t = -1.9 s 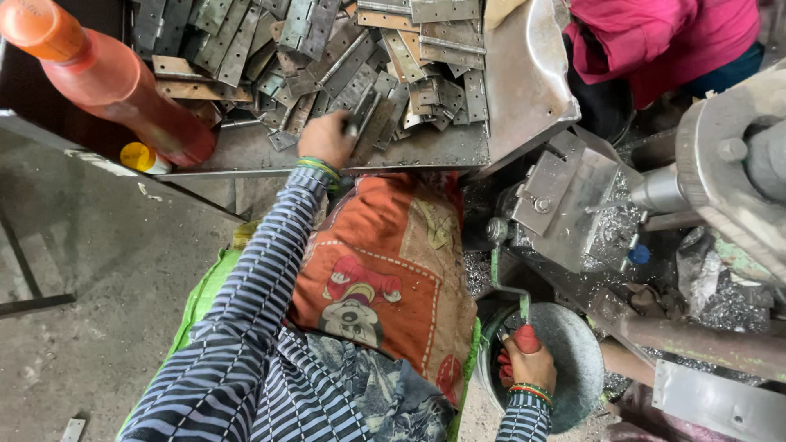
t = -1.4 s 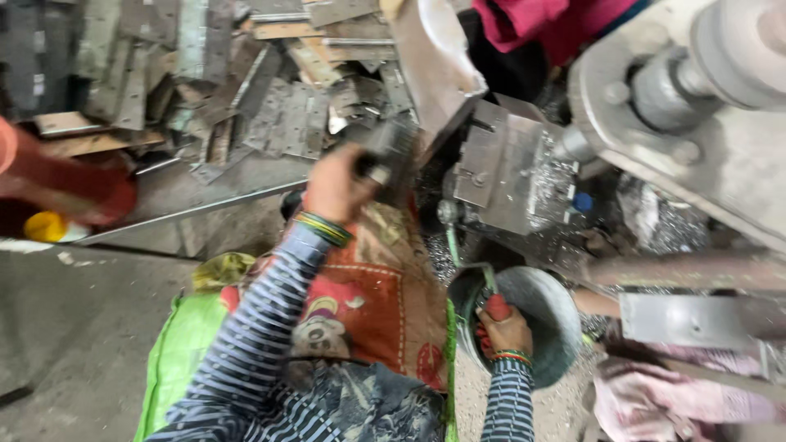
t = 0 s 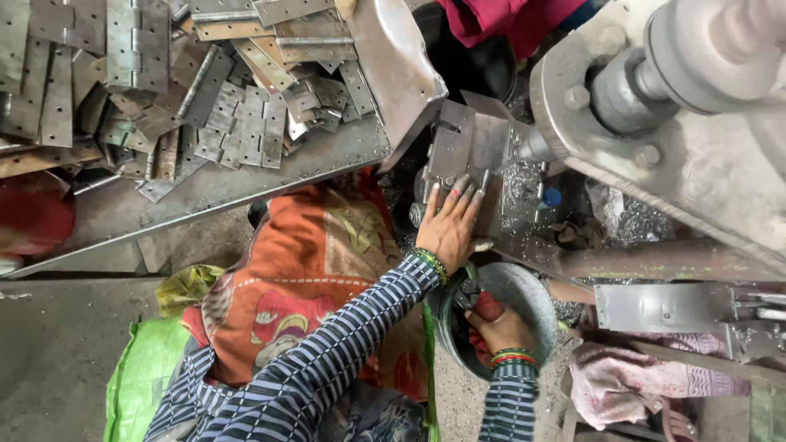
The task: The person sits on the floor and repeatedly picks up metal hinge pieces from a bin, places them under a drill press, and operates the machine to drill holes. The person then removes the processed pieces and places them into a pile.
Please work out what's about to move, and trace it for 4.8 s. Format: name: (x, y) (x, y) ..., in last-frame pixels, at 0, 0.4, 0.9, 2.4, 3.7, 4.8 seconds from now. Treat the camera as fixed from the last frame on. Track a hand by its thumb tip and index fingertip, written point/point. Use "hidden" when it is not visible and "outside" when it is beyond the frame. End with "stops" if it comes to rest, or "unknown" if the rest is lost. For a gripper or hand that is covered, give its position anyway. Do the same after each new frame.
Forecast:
steel butt hinge: (481, 200) (480, 198) (484, 192) (490, 159) (476, 210) (481, 202)
left hand: (490, 243)/(478, 188) (486, 237)/(478, 184) (489, 235)/(478, 187) (482, 193)/(483, 167) (462, 245)/(470, 215) (483, 233)/(475, 192)

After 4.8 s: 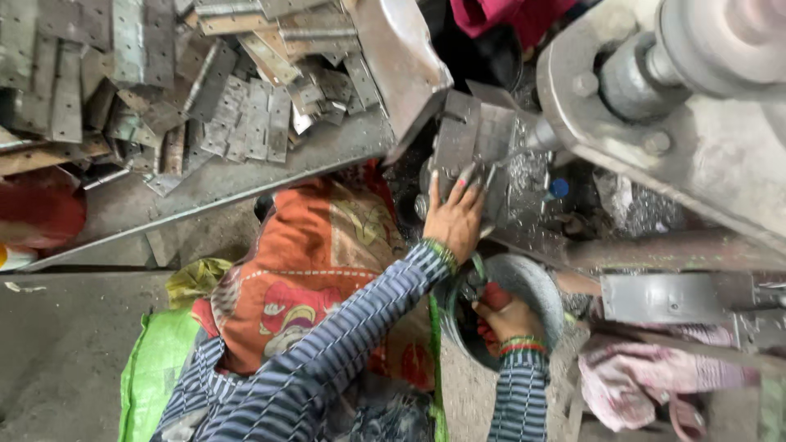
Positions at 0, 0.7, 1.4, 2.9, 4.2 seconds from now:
green lever with red cloth-wrapped grip: (491, 291) (495, 292) (487, 295) (476, 297) (480, 297)
steel butt hinge: (486, 193) (490, 184) (489, 186) (489, 163) (494, 146)
left hand: (489, 224)/(481, 183) (491, 216)/(485, 181) (479, 215)/(483, 185) (490, 208)/(486, 176) (485, 190)/(490, 164)
right hand: (476, 308)/(486, 312) (481, 314)/(491, 318) (471, 309)/(482, 311) (461, 305)/(480, 303) (463, 304)/(486, 303)

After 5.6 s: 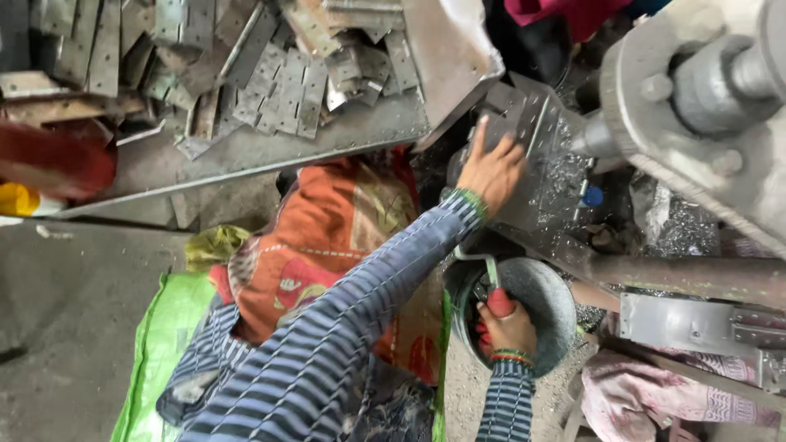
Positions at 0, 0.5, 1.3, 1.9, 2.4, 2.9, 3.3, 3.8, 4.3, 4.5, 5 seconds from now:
steel butt hinge: (521, 123) (427, 170) hidden hidden hidden hidden hidden hidden hidden hidden hidden
steel butt hinge: (301, 95) (301, 95) (292, 93) (505, 202) (519, 183) (518, 183) (520, 182) (525, 162) (523, 161) (523, 161) (532, 145)
left hand: (512, 169)/(522, 152) (416, 177)/(434, 150) (290, 129)/(274, 106) (483, 217)/(471, 187) (515, 225)/(513, 182) (510, 223)/(512, 187) (507, 226)/(512, 193) (514, 209)/(519, 173) (506, 208)/(513, 176) (508, 211)/(511, 179) (514, 187)/(524, 160)

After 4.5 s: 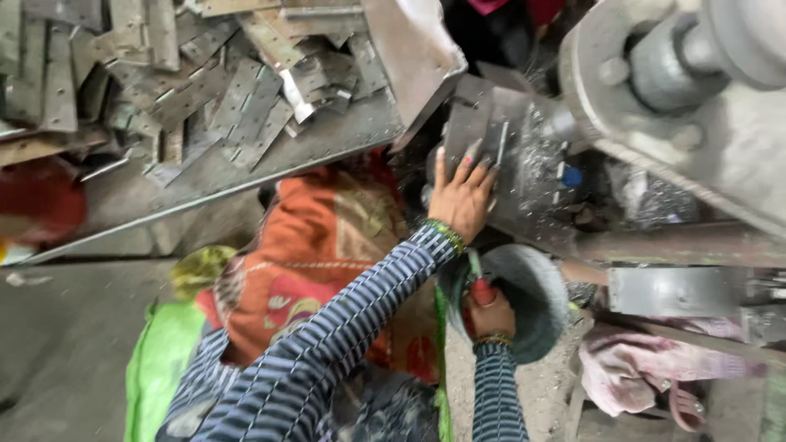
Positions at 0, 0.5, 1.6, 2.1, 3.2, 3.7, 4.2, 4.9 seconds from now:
steel butt hinge: (500, 151) (507, 134) (502, 160) (510, 194) (498, 172) (499, 152) (509, 134) (500, 111)
left hand: (492, 200)/(490, 169) (495, 176)/(501, 148) (503, 213)/(493, 162) (493, 212)/(520, 192) (496, 215)/(493, 173) (490, 192)/(492, 159) (505, 174)/(501, 138) (491, 155)/(496, 126)

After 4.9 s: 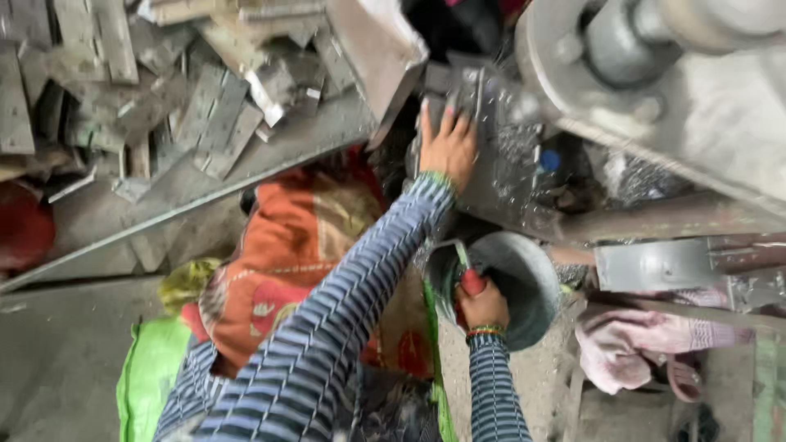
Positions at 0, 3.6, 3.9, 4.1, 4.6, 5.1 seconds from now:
steel butt hinge: (211, 112) (211, 112) (211, 112) (218, 100) (232, 108) (473, 191)
left hand: (469, 145)/(471, 117) (364, 215)/(363, 194) (303, 175)/(292, 150) (230, 126)/(221, 110) (238, 137)/(226, 124) (458, 196)/(440, 169)

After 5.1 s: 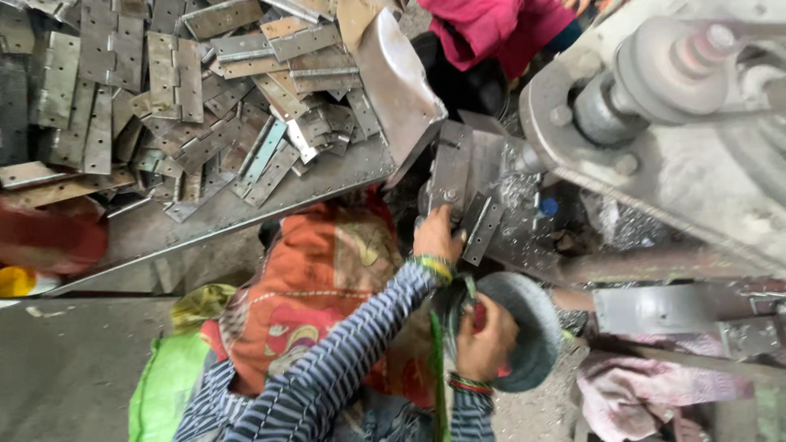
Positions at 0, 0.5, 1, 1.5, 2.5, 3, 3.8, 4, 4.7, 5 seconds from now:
green lever with red cloth-wrapped grip: (476, 312) (496, 308) (492, 314) (481, 316) (473, 316) (472, 317) (484, 314) (486, 309) stops
steel butt hinge: (480, 228) (485, 210) (483, 203) (483, 203) (487, 172) (484, 156) (486, 156) (483, 206) (479, 212) (479, 216)
left hand: (466, 234)/(450, 208) (493, 250)/(481, 212) (486, 248)/(478, 209) (484, 240)/(479, 205) (486, 211)/(481, 178) (485, 194)/(482, 159) (483, 191)/(484, 156) (481, 254)/(476, 205) (493, 255)/(496, 217) (477, 253)/(469, 211)
right hand: (466, 306)/(480, 297) (487, 325)/(509, 329) (480, 331)/(488, 344) (469, 328)/(485, 326) (458, 324)/(476, 323) (460, 327)/(475, 324) (469, 326)/(485, 328) (471, 324)/(482, 330) (471, 322)/(481, 329) (472, 322)/(480, 336)

